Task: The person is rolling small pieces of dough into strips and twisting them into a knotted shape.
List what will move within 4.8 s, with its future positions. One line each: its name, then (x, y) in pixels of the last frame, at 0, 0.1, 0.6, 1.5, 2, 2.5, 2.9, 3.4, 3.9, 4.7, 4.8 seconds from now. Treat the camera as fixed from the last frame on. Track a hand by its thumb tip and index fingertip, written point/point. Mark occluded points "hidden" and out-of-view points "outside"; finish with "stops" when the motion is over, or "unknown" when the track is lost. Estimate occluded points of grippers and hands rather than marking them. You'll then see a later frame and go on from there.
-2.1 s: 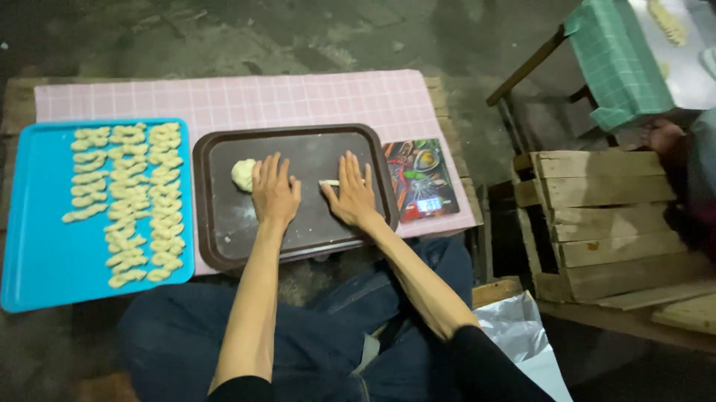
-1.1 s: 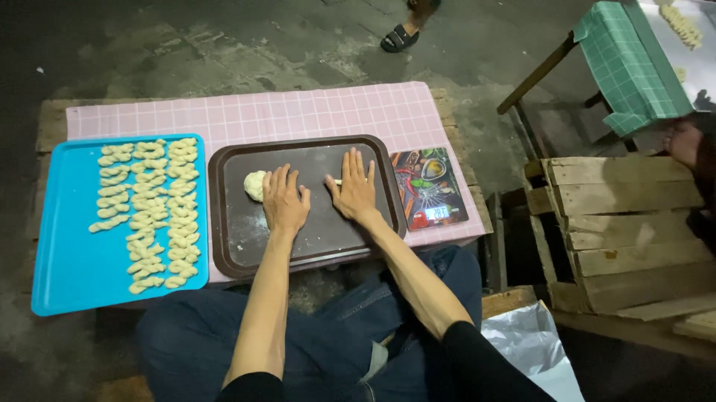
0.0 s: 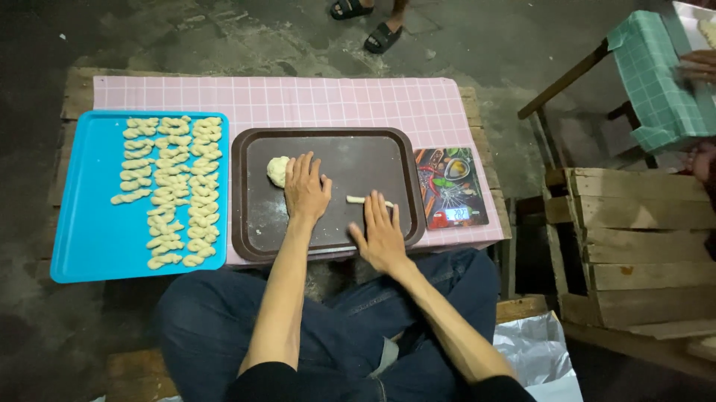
thin dough strip: (369, 200) (370, 204) (367, 174) (373, 170) (369, 198) (374, 170) (370, 196) (372, 171) (367, 198) (369, 191) (374, 174)
right hand: (350, 224)/(367, 198) (349, 232)/(367, 206) (345, 174)/(367, 155) (346, 162)/(369, 145) (338, 222)/(357, 197) (348, 163)/(371, 146) (340, 215)/(359, 192) (344, 164)/(368, 145) (335, 218)/(357, 193) (339, 197)/(361, 175) (344, 173)/(365, 153)

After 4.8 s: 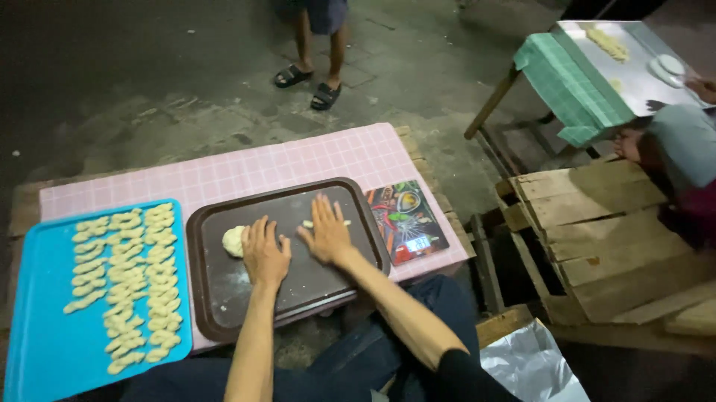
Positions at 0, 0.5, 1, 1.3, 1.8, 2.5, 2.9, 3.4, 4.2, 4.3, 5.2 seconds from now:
thin dough strip: (327, 223) (327, 252) (324, 246) (325, 242) (321, 254) (318, 236) (313, 247) (311, 252) (312, 226) (313, 227) (322, 251)
left hand: (280, 239)/(274, 226) (280, 239)/(273, 227) (277, 243)/(269, 231) (277, 245)/(269, 232) (281, 244)/(270, 234) (277, 246)/(269, 234) (269, 243)/(261, 233) (300, 262)/(293, 241) (280, 226)/(286, 220) (277, 228)/(284, 222) (275, 226)/(292, 236)
right hand: (297, 231)/(314, 205) (302, 287)/(314, 254) (298, 266)/(312, 237) (296, 260)/(311, 232) (294, 275)/(307, 248) (290, 247)/(297, 222) (290, 279)/(288, 252) (325, 252)/(325, 236) (339, 223)/(333, 217) (339, 223)/(333, 216) (345, 219)/(336, 220)

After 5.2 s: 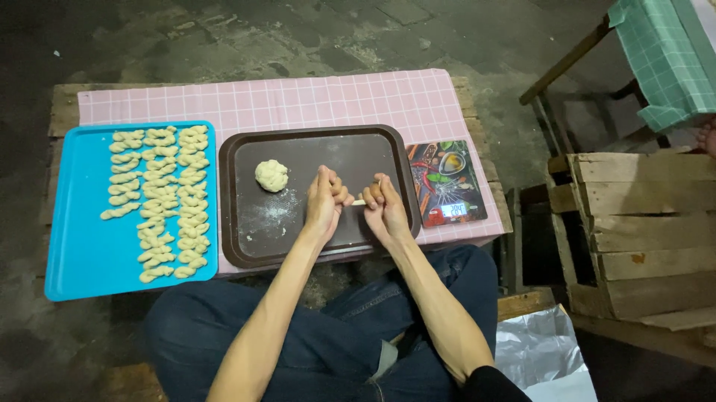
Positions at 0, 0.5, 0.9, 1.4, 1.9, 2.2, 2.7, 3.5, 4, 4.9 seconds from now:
thin dough strip: (358, 202) (359, 207) (363, 191) (364, 190) (358, 190) (362, 187) (361, 188) (356, 182) (368, 178) (365, 179)
left hand: (319, 166)/(333, 180) (347, 180)/(350, 192) (347, 178)/(363, 181) (366, 187)/(362, 180) (364, 190)/(367, 179) (358, 191)/(356, 183) (362, 195)/(360, 184) (348, 182)/(345, 176) (362, 186)/(362, 179) (357, 185)/(356, 180)
right hand: (388, 177)/(379, 176) (378, 179)/(366, 182) (379, 180)/(365, 170) (367, 183)/(365, 178) (369, 179)/(356, 175) (368, 180)/(357, 173) (374, 179)/(372, 173) (372, 182)/(367, 177) (383, 176)/(378, 170) (377, 180)/(372, 174)

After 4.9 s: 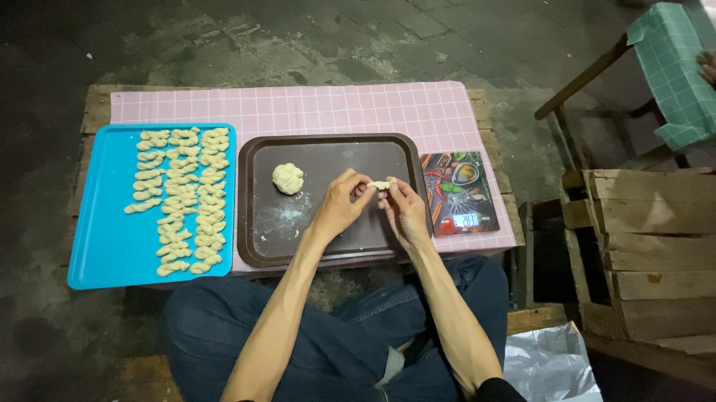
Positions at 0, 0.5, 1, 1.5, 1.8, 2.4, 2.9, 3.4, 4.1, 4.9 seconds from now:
thin dough strip: (380, 184) (379, 185) (375, 186) (373, 180) (367, 183) (363, 181) (367, 181) (359, 188) (167, 188) (134, 198)
left hand: (372, 190)/(371, 185) (370, 189)/(372, 180) (364, 182)/(366, 179) (367, 186)/(367, 180) (354, 176)/(359, 185) (362, 188)/(361, 177) (361, 188)/(367, 178) (365, 192)/(369, 184) (170, 187)/(164, 184) (131, 203)/(122, 193)
right hand: (392, 186)/(387, 180) (390, 186)/(386, 180) (385, 190)/(382, 183) (382, 190)/(385, 178) (371, 192)/(376, 181) (377, 184)/(378, 182) (375, 186)/(374, 180) (372, 186)/(373, 184) (382, 174)/(376, 176) (374, 177)/(368, 180)

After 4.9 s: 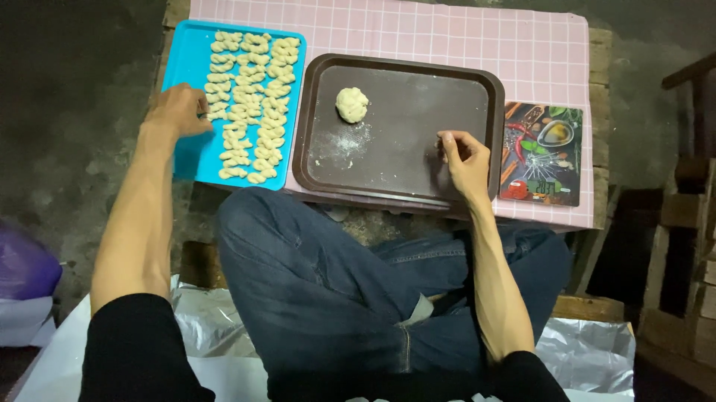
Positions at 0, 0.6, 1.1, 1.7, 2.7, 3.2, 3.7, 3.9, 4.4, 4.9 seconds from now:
left hand: (208, 122)/(202, 111) (205, 112)/(203, 110) (211, 109)/(211, 109) (209, 126)/(202, 111) (193, 109)/(191, 103) (204, 110)/(195, 104) (209, 115)/(198, 104) (219, 126)/(201, 107) (237, 124)/(213, 102) (247, 138)/(221, 103)

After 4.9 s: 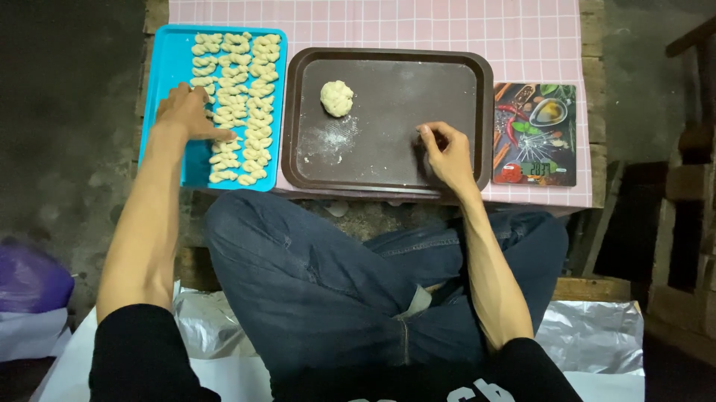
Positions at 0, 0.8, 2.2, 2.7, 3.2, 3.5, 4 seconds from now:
large dough ball: (337, 98) (342, 93) (421, 114) (369, 95) (348, 94) (349, 91) (359, 96)
small dough lump: hidden hidden (433, 127) (534, 123) (558, 148) (550, 150) (523, 135)
left hand: (233, 135)/(204, 101) (342, 112)/(335, 78) (430, 124)/(434, 112) (377, 108)/(371, 81) (354, 105)/(343, 82) (358, 99)/(341, 70) (404, 64)/(411, 69)
right hand: (422, 128)/(418, 131) (414, 136)/(411, 130) (437, 124)/(429, 115) (530, 126)/(537, 108) (551, 150)/(567, 147) (572, 140)/(566, 143) (516, 135)/(520, 126)

